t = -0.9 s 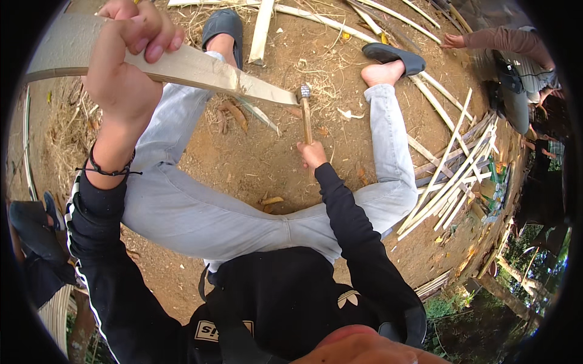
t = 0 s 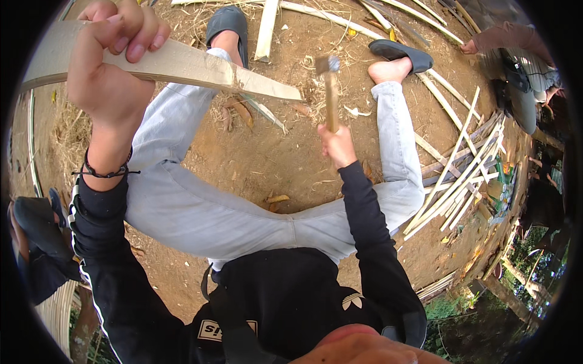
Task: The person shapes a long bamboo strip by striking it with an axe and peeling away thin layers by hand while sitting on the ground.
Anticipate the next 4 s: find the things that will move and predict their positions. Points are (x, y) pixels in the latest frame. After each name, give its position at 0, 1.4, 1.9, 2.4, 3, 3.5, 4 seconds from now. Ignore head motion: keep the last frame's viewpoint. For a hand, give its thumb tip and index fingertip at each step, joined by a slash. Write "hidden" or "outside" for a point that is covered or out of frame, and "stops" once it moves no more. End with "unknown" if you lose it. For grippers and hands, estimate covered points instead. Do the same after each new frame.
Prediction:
long pale bamboo strip: (173, 63) (126, 40) (141, 47) (205, 13) outside (320, 45) (332, 71)
small axe with wooden handle: (332, 98) (313, 132) (325, 130) stops
right hand: (321, 126)/(324, 134) (303, 145)/(304, 151) (308, 137)/(303, 131) (282, 155)/(289, 134) (300, 142)/(304, 144) (306, 139)/(312, 143) (276, 143)/(286, 139)

